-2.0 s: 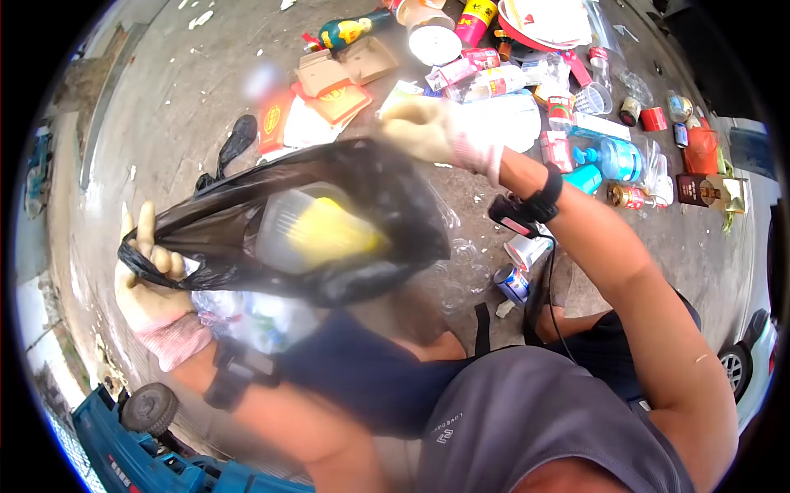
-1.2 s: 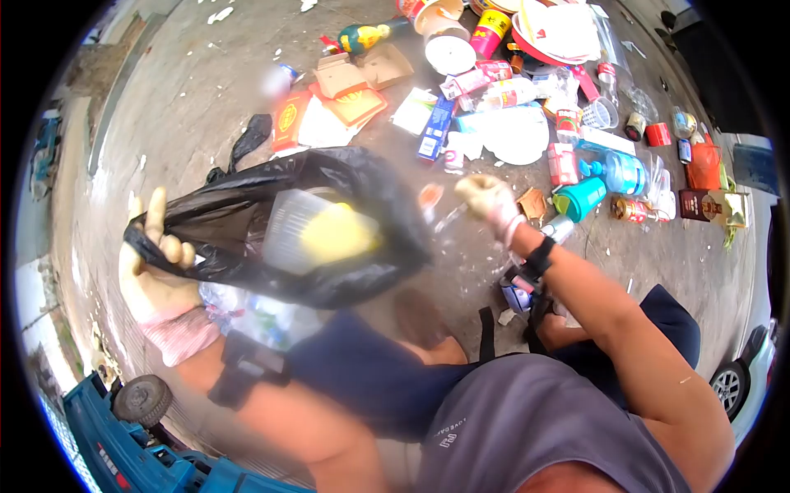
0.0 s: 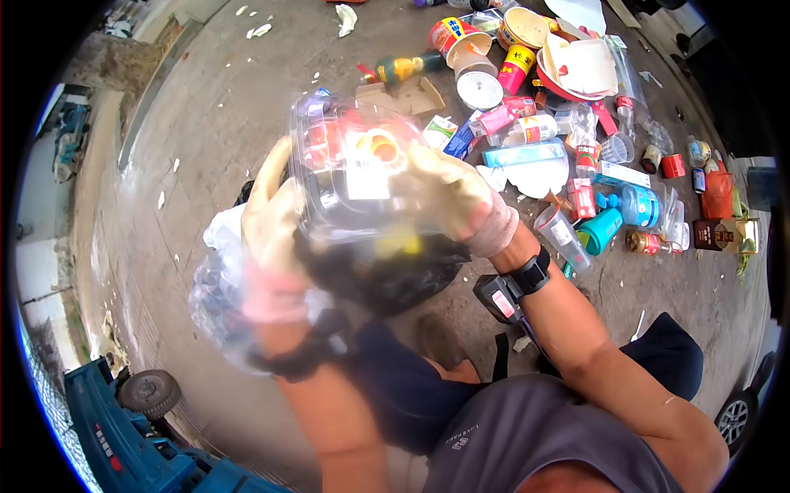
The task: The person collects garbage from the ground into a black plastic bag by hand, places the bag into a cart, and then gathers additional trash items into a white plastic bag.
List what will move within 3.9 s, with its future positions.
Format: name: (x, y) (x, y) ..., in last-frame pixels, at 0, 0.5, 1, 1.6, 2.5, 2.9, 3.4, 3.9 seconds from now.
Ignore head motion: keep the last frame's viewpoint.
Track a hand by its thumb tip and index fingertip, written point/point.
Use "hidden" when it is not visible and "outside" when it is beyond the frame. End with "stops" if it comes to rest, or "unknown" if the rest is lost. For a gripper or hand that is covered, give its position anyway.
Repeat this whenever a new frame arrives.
black plastic bag: (377, 265) (367, 252) (365, 205) (370, 210) (358, 221) (372, 238) (379, 233) (389, 215)
clear plastic clamshell box: (364, 170) (340, 223) (384, 202) (385, 212) (379, 217) (382, 236) (395, 225) hidden
clear plastic cup with red rim: (562, 237) (562, 237) (562, 237) (562, 237) (562, 237) (562, 237) (543, 214) (353, 218)
left hand: (301, 189)/(303, 154) (243, 210)/(260, 163) (240, 233)/(224, 177) (264, 233)/(239, 154) (204, 246)/(203, 210) (222, 245)/(188, 186) (202, 238)/(189, 181) (193, 239)/(202, 171)
right hand: (422, 146)/(397, 147) (363, 221)/(369, 167) (318, 253)/(326, 207) (533, 327)/(537, 298) (462, 287)/(443, 251) (542, 301)/(527, 281) (533, 217)/(543, 184) (371, 258)/(367, 218)

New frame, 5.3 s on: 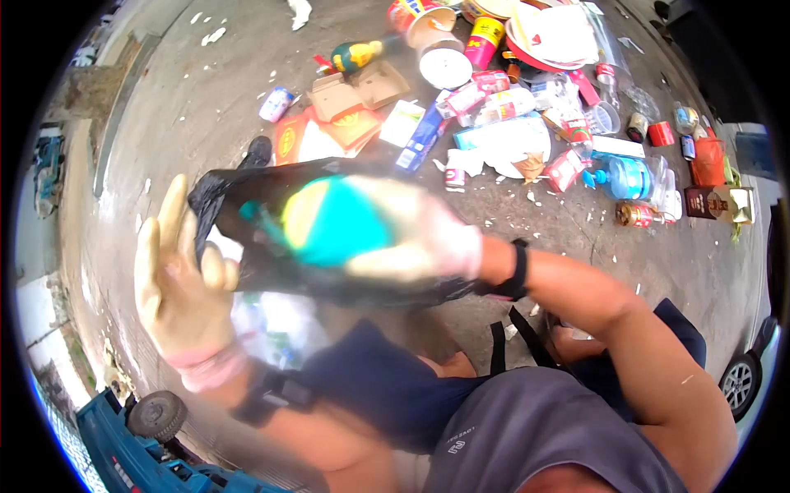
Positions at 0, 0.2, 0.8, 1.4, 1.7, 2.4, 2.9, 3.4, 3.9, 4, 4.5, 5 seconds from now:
black plastic bag: (321, 246) (346, 227) (356, 221) (333, 224) (303, 238) (325, 258) (324, 250) (308, 243) (324, 244) (331, 244) (331, 240) (306, 257)
teal plastic cup: (336, 222) (332, 245) (346, 233) (311, 241) (315, 257) (314, 264) (317, 261) (300, 262) (346, 269) (351, 269) (358, 269) hidden
clear water bottle with red label: (571, 126) (571, 126) (589, 136) (427, 199) (297, 234) (312, 251) (311, 242) (306, 236) (310, 228) (313, 228) (323, 223) (304, 232)
plastic bottle with white and orange label: (504, 106) (504, 106) (504, 106) (504, 106) (504, 106) (504, 106) (519, 123) (446, 121) (309, 263) (311, 262) (322, 257) (300, 267)
blue water jug: (625, 177) (625, 177) (625, 177) (625, 177) (625, 177) (625, 177) (625, 177) (625, 177) (625, 177) (625, 177) (623, 184) (417, 201)
dark blue toothpaste box: (423, 133) (423, 133) (423, 133) (423, 133) (423, 133) (451, 166) (439, 180) stops
left hand: (145, 264)/(144, 201) (147, 272)/(139, 212) (183, 247)/(149, 205) (149, 246)/(157, 187) (138, 291)/(132, 253) (175, 316)/(136, 299) (191, 314)/(134, 284) (132, 270)/(140, 244) (136, 291)/(128, 260) (143, 284)/(129, 256) (133, 262)/(150, 229) (133, 264)/(151, 230)
right hand: (362, 264)/(343, 190) (350, 253)/(348, 209) (579, 140)/(598, 131) (448, 226)/(439, 176) (352, 219)/(347, 186) (440, 205)/(421, 192) (524, 140)/(506, 120) (434, 165)/(422, 128) (486, 179)/(469, 158) (569, 147)/(557, 119) (592, 187)/(591, 178) (388, 127)/(385, 114)

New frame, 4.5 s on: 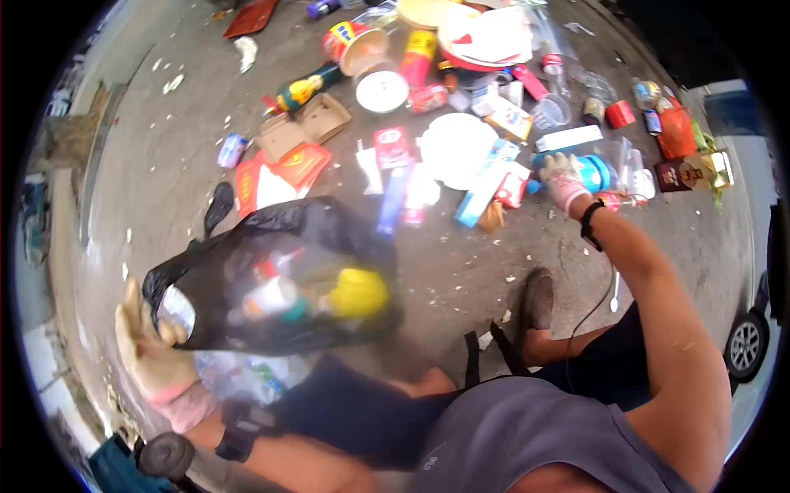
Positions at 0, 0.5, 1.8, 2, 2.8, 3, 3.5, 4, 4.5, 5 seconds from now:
black plastic bag: (278, 281) (250, 302) (236, 324) (244, 335) (321, 258) (300, 267) (279, 264) (273, 270) (293, 257) (273, 264)
clear water bottle with red label: (274, 265) (244, 282) hidden hidden hidden hidden hidden hidden hidden hidden
plastic bottle with white and orange label: (269, 298) (235, 316) hidden hidden hidden hidden hidden hidden hidden hidden
blue water jug: (583, 174) (338, 239) (240, 344) (237, 351) (282, 278) (269, 292) (260, 297) (254, 296) (268, 287) (257, 297)
small white bottle with pink label: (413, 207) (413, 207) (413, 207) (413, 207) (415, 214) (415, 216) (416, 220) (285, 230) (272, 225) (264, 231)
amber bottle with red label: (610, 201) (610, 201) (610, 201) (610, 201) (610, 201) (610, 201) (610, 201) (606, 210) (602, 218) (530, 210)
left hand: (117, 318)/(127, 289) (116, 321)/(127, 290) (139, 400)/(132, 392) (143, 416)/(141, 398) (131, 322)/(128, 301) (131, 353)/(123, 339) (125, 355)/(127, 337) (118, 350)/(124, 327) (128, 332)/(120, 316) (118, 332)/(132, 305)
right hand: (547, 183)/(545, 174) (286, 183)/(287, 168) (335, 372)/(326, 366) (335, 378)/(331, 371) (493, 215)/(478, 210) (537, 195)/(525, 190) (423, 218)/(414, 210) (314, 216)/(301, 168) (613, 230)/(605, 207) (517, 203)/(518, 182)

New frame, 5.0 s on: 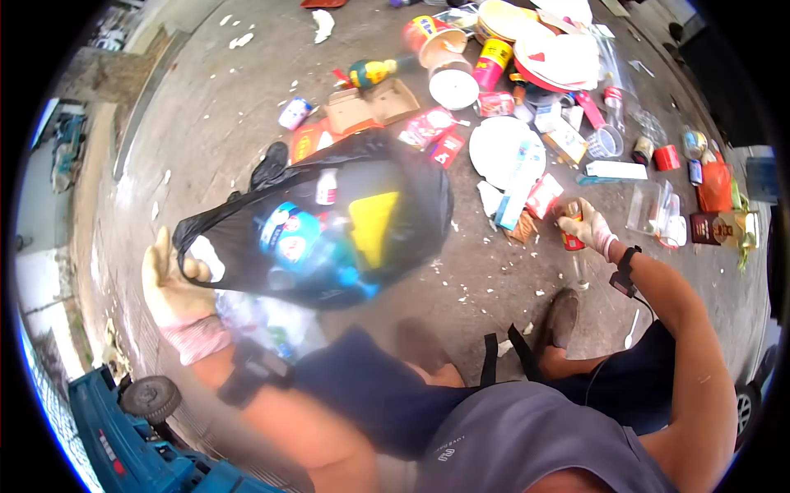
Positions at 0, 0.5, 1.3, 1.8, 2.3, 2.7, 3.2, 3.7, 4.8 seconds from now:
black plastic bag: (327, 222) (290, 247) (277, 222) (286, 221) (276, 225) (271, 224) (264, 212) (253, 226) (268, 229)
blue water jug: (309, 246) (297, 289) (271, 249) (273, 245) (264, 245) (264, 245) (259, 231) (245, 239) (258, 241)
small white bottle with pink label: (327, 187) (316, 191) (297, 197) (298, 200) (291, 199) (289, 200) (273, 197) (268, 200) hidden
amber bottle with red label: (573, 229) (263, 246) (308, 179) (322, 177) (303, 177) (309, 175) (316, 177) (295, 177) (322, 186)
red soda can: (495, 105) (495, 105) (495, 105) (487, 105) (368, 115) (321, 239) (299, 216) (283, 229) (307, 237)
blue and white drink can: (294, 113) (294, 113) (294, 113) (294, 113) (294, 113) (294, 113) (288, 118) (320, 131) (323, 231)
left hand: (147, 251)/(169, 229) (141, 262)/(163, 237) (147, 257)/(160, 239) (176, 289)/(152, 274) (174, 269)/(161, 246) (176, 287)/(159, 265) (189, 317)/(169, 295) (180, 293)/(179, 275) (183, 293)/(171, 275)
right hand: (562, 220)/(565, 200) (280, 266)/(243, 208) (372, 20)/(383, 11) (488, 118)/(482, 91) (362, 139)/(361, 99) (380, 81)/(385, 73) (298, 118)/(276, 115) (323, 132)/(318, 120) (382, 92)/(392, 71)

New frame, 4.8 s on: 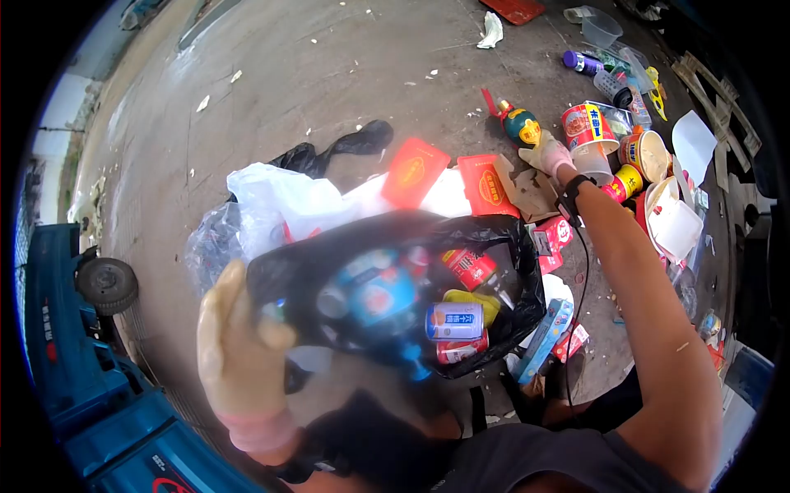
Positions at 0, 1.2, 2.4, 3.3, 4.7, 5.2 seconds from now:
black plastic bag: (401, 296) (426, 279) (415, 293) (423, 286) (447, 287) (425, 302)
blue water jug: (383, 302) (397, 302) (413, 357) (404, 302) (423, 306) (414, 322)
amber bottle with red label: (472, 269) (477, 255) (479, 263) (476, 261) (488, 251) (478, 266)
red soda can: (462, 349) (471, 346) hidden hidden (480, 347) (478, 356)
blue and white drink can: (454, 322) (462, 321) hidden (467, 328) (477, 320) (469, 333)
green bottle with yellow label and red tag: (523, 128) (417, 249) (413, 244) (417, 246) (429, 239) (422, 247)
clear plastic cup with orange logo: (592, 164) (601, 172) (356, 298) (343, 275) (449, 321) (392, 347)
green bottle with yellow label and gold neck: hidden hidden hidden hidden (619, 223) (583, 226)
left hand: (248, 319)/(229, 275) (251, 294)/(208, 255) (263, 294)/(256, 242) (250, 297)/(242, 243) (248, 274)/(244, 224) (257, 282)/(247, 232)
right hand: (525, 153)/(542, 137) (599, 187)/(600, 173) (398, 289)/(385, 263) (333, 333)/(304, 304) (611, 237)/(607, 245) (603, 286)/(593, 291)

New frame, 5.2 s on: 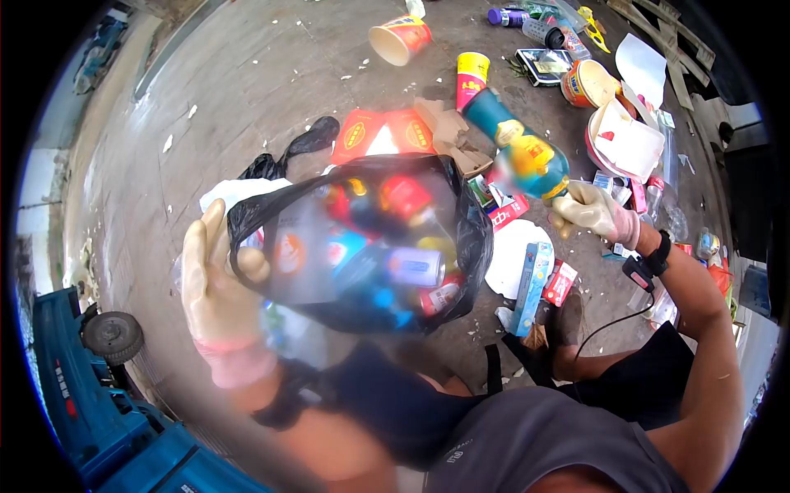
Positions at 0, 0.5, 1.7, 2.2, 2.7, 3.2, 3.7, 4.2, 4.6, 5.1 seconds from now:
black plastic bag: (364, 244) (360, 256) (391, 238) (392, 239) (393, 236) (407, 248) (398, 257) (373, 302) (375, 299) (387, 288)
blue water jug: (358, 265) (350, 268) hidden hidden hidden hidden hidden (359, 308) (366, 316) (363, 305)
blue and white drink can: (415, 266) hidden (430, 271) (431, 273) hidden hidden hidden hidden hidden hidden
clear plastic cup with orange logo: (300, 255) (300, 259) (303, 247) (303, 246) (306, 244) (303, 246) (300, 251) (292, 279) (306, 289) (321, 267)
green bottle with yellow label and gold neck: (518, 148) (423, 256) (404, 236) (406, 236) (408, 242) (413, 249) (414, 257) (407, 293) (405, 281) (416, 275)
left hand: (211, 247)/(201, 212) (194, 234)/(230, 205) (396, 269)/(366, 236) (399, 261)/(362, 234) (403, 260)/(364, 237) (399, 259)/(362, 235) (387, 251)/(357, 235) (168, 283)/(181, 235) (197, 264)/(223, 230) (206, 230)/(218, 197)
right hand: (557, 200)/(552, 211) (467, 219)/(447, 212) (530, 245)/(531, 248) (491, 226)/(482, 218) (477, 234)/(454, 203) (551, 262)/(538, 258) (517, 237)/(499, 227) (486, 211)/(466, 200) (477, 164)/(466, 138) (527, 219)/(520, 207)

